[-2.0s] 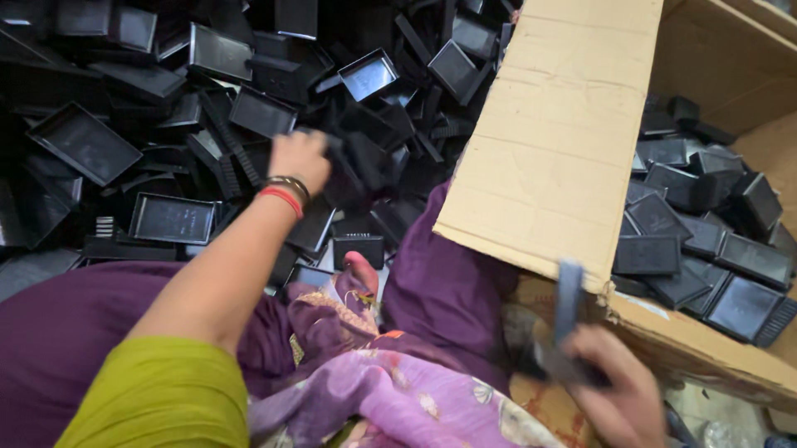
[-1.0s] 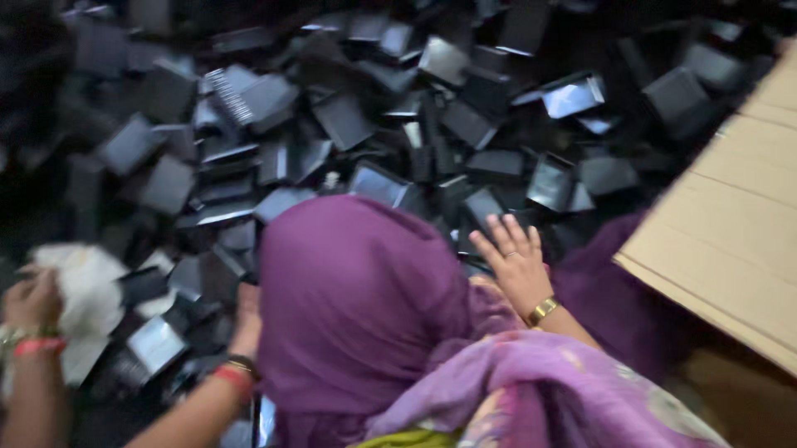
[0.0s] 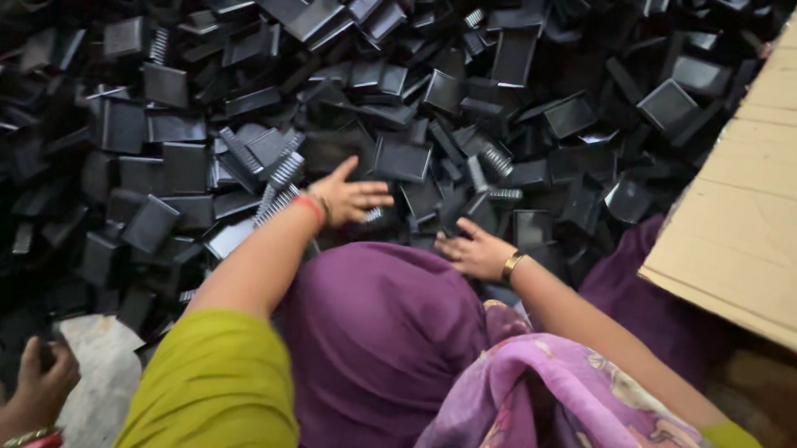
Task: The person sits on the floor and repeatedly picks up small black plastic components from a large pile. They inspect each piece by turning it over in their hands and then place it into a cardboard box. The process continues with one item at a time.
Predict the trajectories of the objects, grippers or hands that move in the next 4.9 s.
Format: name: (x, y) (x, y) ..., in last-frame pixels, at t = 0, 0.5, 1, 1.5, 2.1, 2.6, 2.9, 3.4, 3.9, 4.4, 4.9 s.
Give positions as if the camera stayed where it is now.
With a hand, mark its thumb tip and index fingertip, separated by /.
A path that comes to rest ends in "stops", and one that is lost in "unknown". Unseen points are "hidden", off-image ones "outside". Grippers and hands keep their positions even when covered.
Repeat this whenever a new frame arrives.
ribbed black plastic case half: hidden hidden hidden hidden hidden (529, 291) (548, 247) (553, 239) (462, 394) (528, 269) (527, 268)
plain black plastic case half: hidden hidden hidden hidden hidden (476, 220) (476, 220) (473, 204) (491, 266) (512, 300) (513, 289)
left hand: (356, 228)/(380, 222) (410, 161)/(413, 140) (353, 291)/(327, 261) (366, 438)/(359, 394) (281, 221)/(267, 213) (521, 292)/(523, 287) (454, 232)/(463, 203) (454, 207)/(462, 202) (465, 253)/(471, 247) (511, 282)/(500, 244) (513, 275)/(499, 245)
right hand: (453, 266)/(435, 259) (487, 268)/(483, 252) (505, 282)/(514, 249) (521, 269)/(522, 242) (524, 271)/(522, 261) (515, 295)/(542, 249) (524, 269)/(548, 238) (546, 266)/(564, 232) (483, 439)/(476, 367) (544, 289)/(535, 272) (546, 285)/(524, 275)

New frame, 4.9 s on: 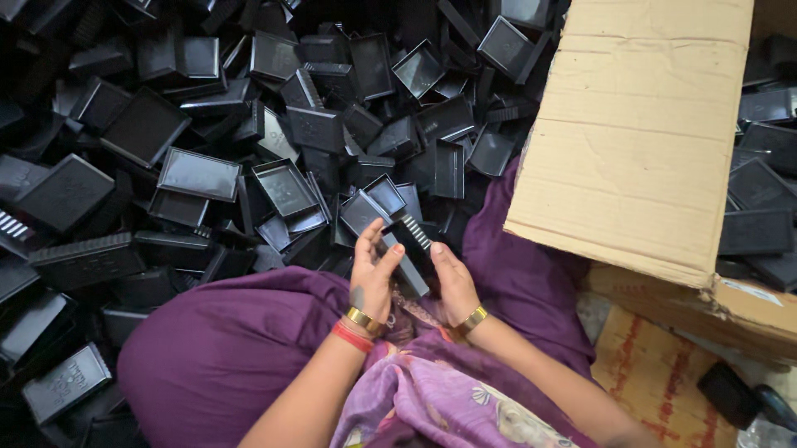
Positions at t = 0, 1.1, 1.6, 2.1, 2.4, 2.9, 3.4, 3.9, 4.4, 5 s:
ribbed black plastic case half: (415, 236) (767, 110) hidden hidden hidden hidden hidden hidden hidden hidden
plain black plastic case half: (405, 264) (763, 121) hidden hidden hidden hidden hidden hidden hidden hidden
plain black plastic case half: (361, 212) (376, 221) (374, 240) (406, 259) (402, 255) (460, 197) hidden hidden hidden hidden
ribbed black plastic case half: (448, 169) (448, 169) (440, 179) (416, 220) (410, 230) (465, 186) hidden hidden hidden hidden
ribbed black plastic case half: (385, 194) (385, 194) (385, 194) (385, 194) (385, 194) (371, 199) (423, 240) (416, 236) (419, 214) (407, 227)
plain black plastic case half: (285, 189) (285, 189) (285, 189) (285, 189) (285, 189) (285, 189) (285, 189) (276, 184) (412, 251) (404, 238)
left hand: (402, 249)/(382, 220) (371, 238)/(377, 204) (354, 218)/(367, 213) (399, 239)/(402, 215) (389, 232)/(379, 211) (380, 218)/(375, 217) (417, 262)/(418, 260) (299, 203)/(278, 197) (417, 252)/(408, 237) (366, 210)/(357, 203)
right hand: (435, 248)/(415, 243) (614, 210)/(612, 178) (430, 211)/(438, 197) (427, 235)/(429, 220) (420, 246)/(414, 217) (506, 224)/(505, 196) (432, 239)/(437, 207) (422, 234)/(410, 222) (430, 237)/(433, 207) (431, 254)/(434, 227)

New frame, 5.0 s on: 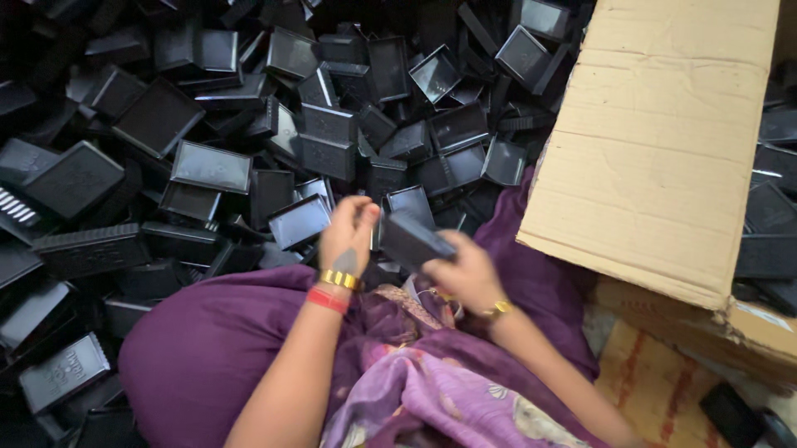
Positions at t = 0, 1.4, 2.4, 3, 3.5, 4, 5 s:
glossy black plastic case half: (408, 204) (437, 228) (452, 215) (427, 229) hidden hidden hidden
black plastic case half: hidden (372, 220) (406, 213) (421, 238) hidden hidden hidden
ribbed black plastic case half: hidden hidden hidden (362, 221) (374, 220) (376, 198) (390, 232)
left hand: (374, 213)/(365, 205) (387, 223)/(363, 206) (420, 229)/(394, 187) (401, 217)/(391, 211) (396, 234)/(389, 220) (361, 212)/(368, 180) (375, 221)/(364, 195)
right hand: (438, 261)/(441, 233) (432, 248)/(457, 212) (472, 229)/(464, 206) (431, 257)/(438, 247) (500, 201)/(498, 186) (424, 227)/(436, 199) (436, 244)/(461, 227)

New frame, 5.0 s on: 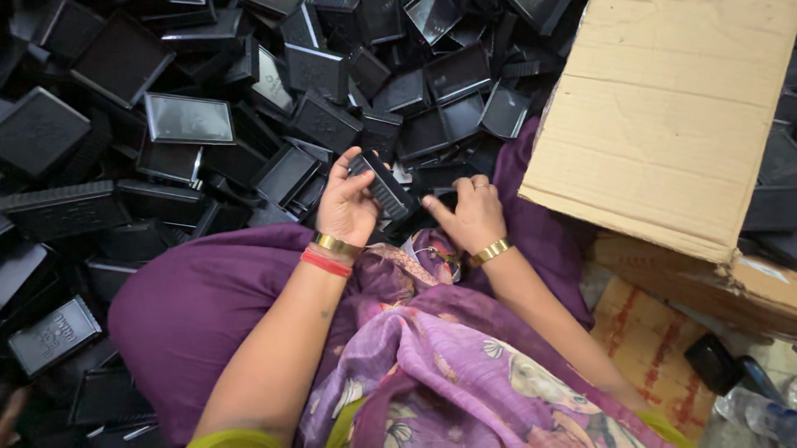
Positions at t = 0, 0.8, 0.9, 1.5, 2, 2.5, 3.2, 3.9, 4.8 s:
ribbed black plastic case half: (384, 189) (404, 202) (407, 202) (406, 199) (412, 192) hidden hidden hidden hidden
plain black plastic case half: (446, 199) (421, 179) (418, 179) (412, 180) (417, 182) hidden hidden hidden hidden
plain black plastic case half: hidden hidden hidden hidden hidden (413, 178) (417, 184) (422, 178) (413, 195)
ribbed black plastic case half: hidden hidden hidden hidden hidden hidden (318, 114) (398, 175) (415, 180)
left hand: (367, 177)/(356, 150) (393, 192)/(386, 148) (395, 193)/(383, 148) (401, 195)/(383, 141) (352, 150)/(359, 146) (387, 181)/(383, 180) (327, 143)/(325, 115) (409, 198)/(384, 145) (408, 184)/(397, 170)
right hand: (432, 201)/(458, 184) (451, 193)/(435, 172) (446, 196)/(432, 175) (445, 199)/(432, 176) (445, 192)/(453, 187) (429, 201)/(449, 155) (441, 189)/(419, 183) (427, 203)/(421, 171) (419, 206)/(429, 182)

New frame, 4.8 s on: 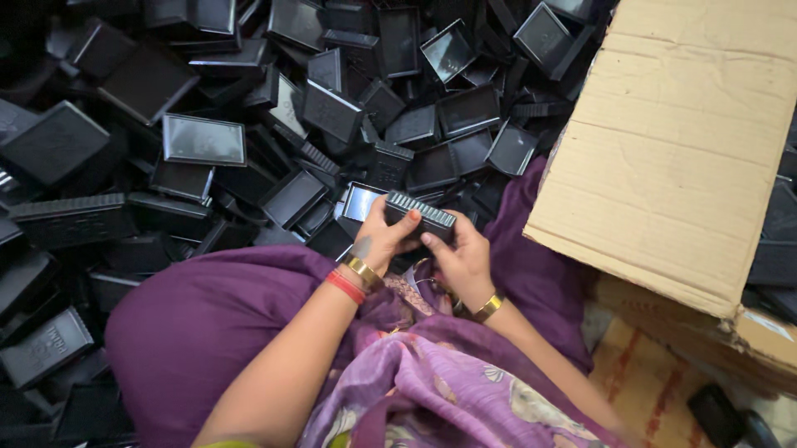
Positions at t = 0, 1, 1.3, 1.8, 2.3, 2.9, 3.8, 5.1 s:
plain black plastic case half: (417, 224) (463, 214) (452, 211) (442, 215) (436, 218) (591, 175) hidden hidden
ribbed black plastic case half: (420, 209) (391, 166) hidden hidden hidden hidden hidden hidden
glossy black plastic case half: (362, 202) (379, 206) (414, 208) (407, 221) (412, 220) (583, 180) hidden hidden
black plastic case: hidden hidden hidden hidden hidden hidden (385, 202) (602, 174)
left hand: (413, 213)/(403, 197) (387, 215)/(384, 206) (387, 193)/(386, 181) (419, 223)/(401, 179) (424, 234)/(406, 171) (388, 179)/(372, 151) (395, 242)/(394, 213) (347, 170)/(322, 142)
right hand: (422, 236)/(434, 212) (478, 212)/(454, 209) (460, 219)/(436, 208) (450, 227)/(436, 207) (447, 226)/(440, 202) (622, 208)/(611, 183) (405, 284)/(413, 267) (580, 215)/(584, 189)

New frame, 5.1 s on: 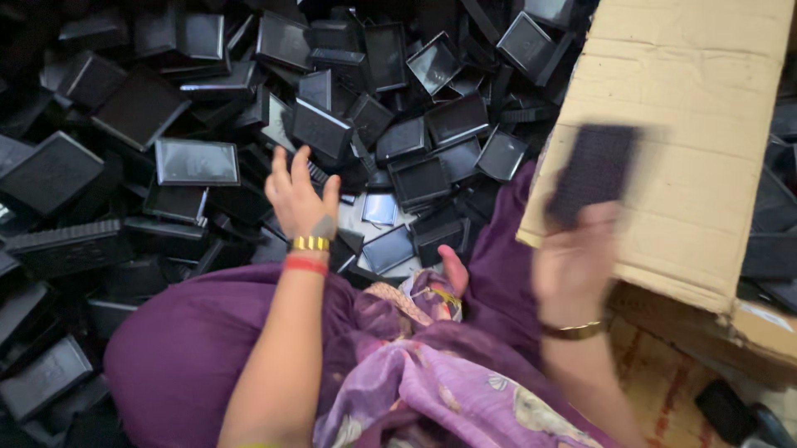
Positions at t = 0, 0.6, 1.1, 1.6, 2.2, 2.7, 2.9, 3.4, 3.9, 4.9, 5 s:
ribbed black plastic case half: hidden (310, 186) (405, 244) (430, 235) (432, 223) (399, 221) (402, 220) hidden hidden hidden hidden
plain black plastic case half: hidden hidden hidden (321, 198) (414, 222) (392, 231) (397, 230) hidden hidden hidden hidden
black plastic case half: hidden hidden hidden hidden (309, 197) (309, 197) (309, 197) (322, 191) (478, 221) (424, 229) (420, 226)
glossy black plastic case half: (387, 249) (387, 249) (387, 249) (387, 249) (387, 249) (387, 249) (387, 249) (387, 249) (401, 252) (409, 237) (408, 235)
left hand: (341, 183)/(315, 157) (327, 185)/(299, 172) (376, 215)/(378, 215) (319, 201)/(315, 189) (427, 248)/(400, 197) (392, 222)/(373, 212) (395, 218)/(383, 208) (332, 200)/(328, 197) (413, 225)/(403, 213) (426, 252)/(401, 197) (425, 252)/(405, 203)
right hand: (572, 216)/(575, 189) (677, 247)/(689, 231) (405, 267)/(415, 210) (427, 232)/(425, 218) (442, 235)/(432, 210) (407, 261)/(418, 220) (412, 251)/(421, 227) (536, 214)/(542, 186) (465, 219)/(470, 201) (433, 244)/(428, 218) (425, 253)/(420, 222)

